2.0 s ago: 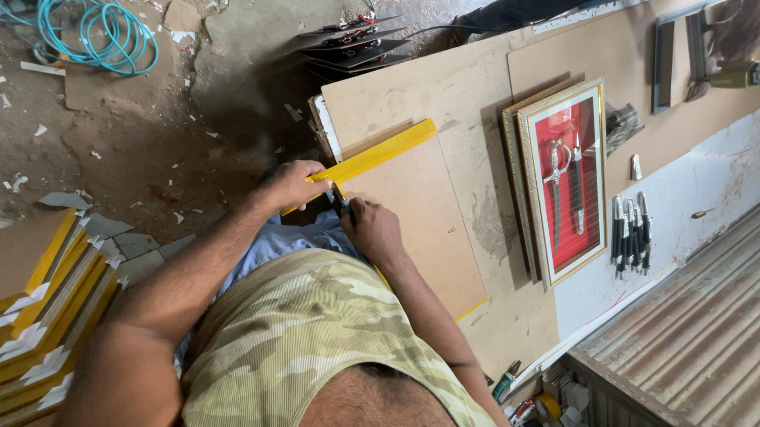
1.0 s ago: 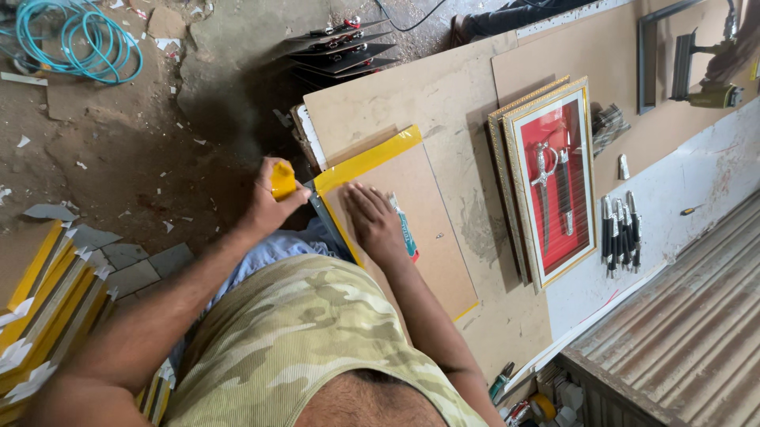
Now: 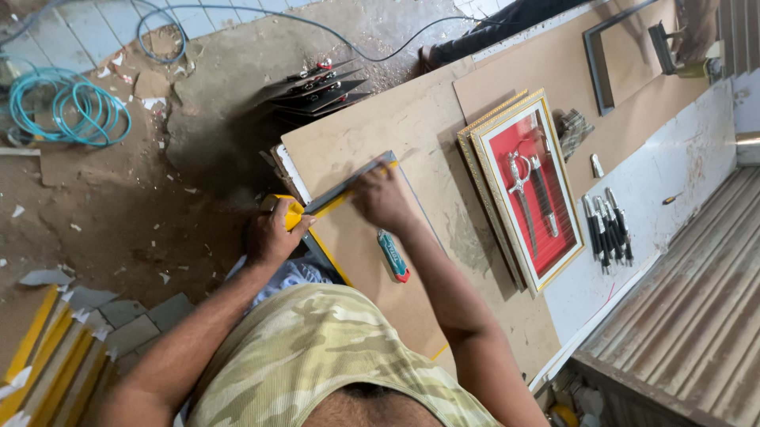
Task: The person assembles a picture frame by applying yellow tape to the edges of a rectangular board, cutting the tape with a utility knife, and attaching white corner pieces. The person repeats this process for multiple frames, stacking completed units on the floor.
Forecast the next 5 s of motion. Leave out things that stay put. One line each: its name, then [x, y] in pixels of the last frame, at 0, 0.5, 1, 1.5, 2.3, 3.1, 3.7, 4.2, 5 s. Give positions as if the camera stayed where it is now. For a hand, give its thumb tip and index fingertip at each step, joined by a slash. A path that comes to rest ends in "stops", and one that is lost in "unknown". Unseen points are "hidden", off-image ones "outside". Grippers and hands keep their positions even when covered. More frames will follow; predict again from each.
rectangular picture frame with brown backing: [386, 261] [397, 262] [392, 268] [392, 268] [392, 268] [396, 265] [387, 274] [391, 275] [404, 267]
yellow tape roll: [286, 212] [286, 214] [419, 271] [401, 225] [398, 203] [394, 172] [390, 146] [373, 156] [367, 154]
teal and red utility knife: [393, 256] [396, 240] [407, 283] stops
left hand: [312, 218]/[295, 204] [315, 218]/[305, 200] [441, 284]/[441, 275] [429, 251]/[426, 232] [418, 215]/[413, 208] [418, 211]/[414, 206] [407, 167]/[399, 161] [383, 166]/[380, 159] [377, 168]/[378, 159]
right hand: [350, 199]/[348, 189] [385, 259]/[397, 238] [446, 283]/[450, 280] [483, 331]/[481, 334] [481, 313]/[479, 315] [434, 280]/[472, 289] [443, 288]/[481, 304] [444, 288]/[480, 305] [396, 216]/[434, 240]

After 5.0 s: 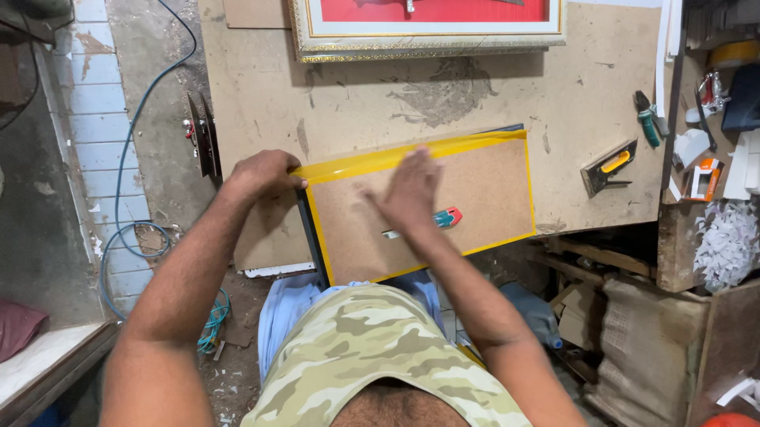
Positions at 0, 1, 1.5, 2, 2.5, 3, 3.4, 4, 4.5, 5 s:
rectangular picture frame with brown backing: [418, 208] [419, 205] [419, 205] [418, 210] [428, 208] [428, 210] [429, 209] [431, 210] [444, 212] [506, 193]
yellow tape roll: [289, 176] [282, 174] [284, 174] [247, 142] [250, 149] stops
teal and red utility knife: [437, 221] [318, 222] [313, 217] [401, 220] [401, 220] [401, 220] [401, 220] [401, 220] [436, 204] [603, 115]
left hand: [303, 187]/[296, 173] [295, 184]/[287, 176] [293, 185]/[288, 172] [282, 154]/[283, 138] [337, 182]/[331, 175] [328, 177]/[325, 180] [331, 175]/[326, 175] [324, 177]/[321, 167] [429, 227]/[414, 210] [530, 238]/[511, 195]
right hand: [362, 191]/[412, 152] [310, 220]/[322, 215] [305, 218]/[319, 219] [344, 214]/[338, 186] [375, 193]/[367, 168] [510, 140]/[511, 130] [474, 151]/[467, 141] [441, 152]/[436, 138] [598, 183]/[609, 174] [685, 158]/[718, 145]

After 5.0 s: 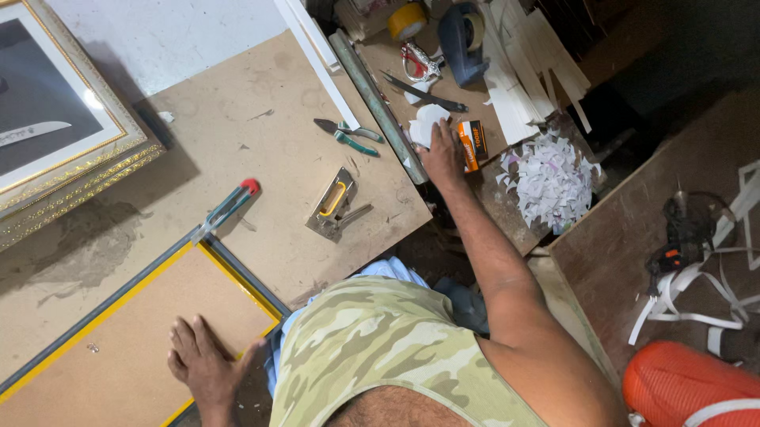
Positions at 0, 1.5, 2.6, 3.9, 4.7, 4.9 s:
rectangular picture frame with brown backing: [131, 356] outside outside [135, 393] stops
metal staple gun with yellow grip: [335, 204] [335, 204] [335, 204] [332, 203] [285, 259] [282, 258]
white paper corner piece: [430, 123] [158, 254] [178, 290] [243, 273] stops
left hand: [256, 342]/[194, 321] [154, 279]/[106, 265] [176, 311]/[156, 296] [254, 284]/[238, 279] stops
right hand: [418, 149]/[435, 123] [194, 240]/[194, 232] [183, 299]/[179, 277] [315, 247]/[304, 212] [272, 280]/[285, 264] [262, 283]/[279, 268]

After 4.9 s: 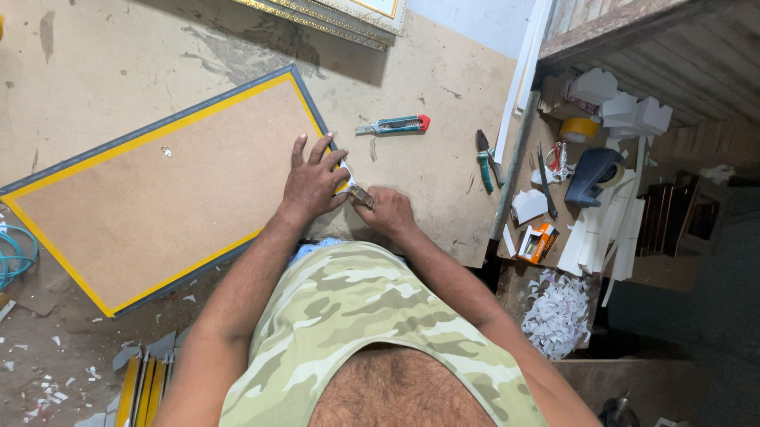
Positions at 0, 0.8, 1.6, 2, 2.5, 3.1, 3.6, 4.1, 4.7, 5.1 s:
rectangular picture frame with brown backing: [172, 190] [196, 222] [419, 233] [460, 244] [300, 370] outside outside outside [271, 251] [225, 202]
metal staple gun with yellow grip: [363, 198] [423, 197] stops
white paper corner piece: [348, 179] hidden hidden hidden hidden hidden hidden hidden [224, 129] [166, 75]
white paper corner piece: hidden hidden [552, 208] [530, 205] [526, 158] [451, 207] [494, 222] [519, 335] [398, 263] [364, 203]
left hand: [345, 196]/[340, 183] [4, 328]/[22, 300] [458, 295]/[465, 269] [462, 265]/[464, 260] [458, 242]/[460, 223] [478, 265]/[487, 253] [492, 288]/[513, 284] [522, 357]/[503, 357] [344, 313]/[344, 278] [357, 244]/[352, 208]
right hand: [353, 203]/[369, 204] [335, 223]/[326, 192] [515, 209]/[547, 199] [528, 212]/[530, 210] [542, 165]/[542, 169] [452, 178]/[474, 151] [473, 207]/[524, 178] [498, 370]/[493, 306] [413, 258]/[409, 256] [383, 219]/[375, 216]

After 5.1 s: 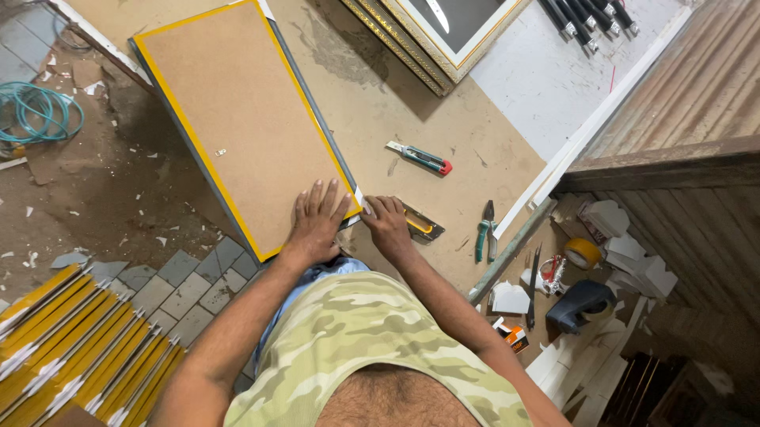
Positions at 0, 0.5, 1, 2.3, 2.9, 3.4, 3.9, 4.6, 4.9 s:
rectangular picture frame with brown backing: [247, 128] [236, 129] [239, 131] [212, 98] [248, 78] [262, 65] [257, 60] [276, 60] [286, 57]
metal staple gun with yellow grip: [418, 223] [397, 226] [375, 223] [412, 225] [426, 225] stops
white paper corner piece: hidden hidden hidden hidden [512, 294] [513, 295] [516, 294] [411, 149] [415, 150]
left hand: [334, 234]/[347, 197] [359, 223]/[355, 207] [358, 218]/[354, 205] [286, 141]/[256, 127] [382, 190]/[381, 174] [392, 165]/[419, 144] [390, 159]/[415, 143] [405, 144]/[420, 118] [404, 141]/[419, 123]
right hand: [367, 221]/[363, 215] [396, 247]/[407, 228] [371, 231]/[386, 229] [416, 219]/[435, 199] [495, 295]/[506, 293] [496, 294]/[510, 294] [503, 294]/[504, 296] [403, 169]/[412, 172] [406, 167]/[414, 169]

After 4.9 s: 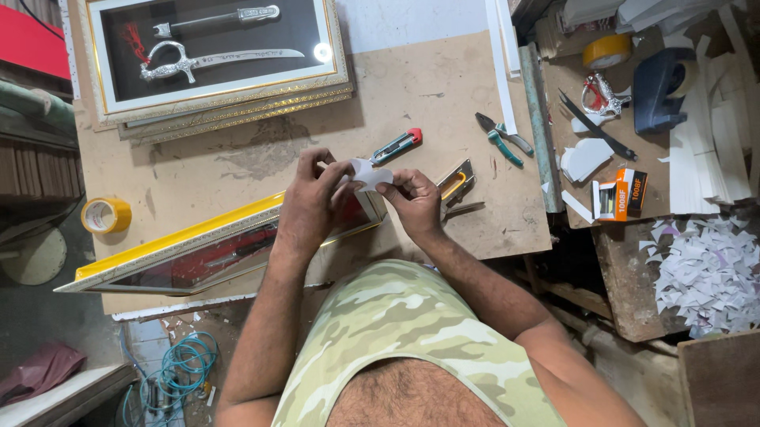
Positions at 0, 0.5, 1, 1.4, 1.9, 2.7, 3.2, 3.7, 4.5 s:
rectangular picture frame with brown backing: [226, 243] [208, 257] [251, 285] [266, 284] [277, 271] [265, 275] [264, 276] [272, 274] [322, 283]
metal staple gun with yellow grip: [455, 187] [455, 187] [455, 187] [455, 187] [455, 187] [420, 210] [407, 215] [448, 191] [448, 191]
white paper corner piece: hidden hidden hidden [159, 338] [173, 318] [173, 307] [172, 308] [167, 316] hidden
white paper corner piece: [370, 176] [367, 193] [385, 230] [377, 227] [381, 212] [387, 209] [385, 206] [380, 212] hidden
left hand: [353, 187]/[347, 166] [361, 211]/[355, 194] [256, 286]/[238, 260] [306, 298]/[298, 282] [374, 242]/[360, 206] [385, 221]/[376, 207] [386, 219]/[378, 205] [219, 336]/[199, 354] [348, 329]/[330, 307]
right hand: [382, 187]/[389, 181] [370, 204]/[380, 186] [385, 236]/[388, 224] [385, 225]/[380, 220] [395, 219]/[386, 217] [423, 222]/[429, 213] [394, 226]/[412, 219] [388, 234]/[381, 210] [460, 184]/[467, 156]

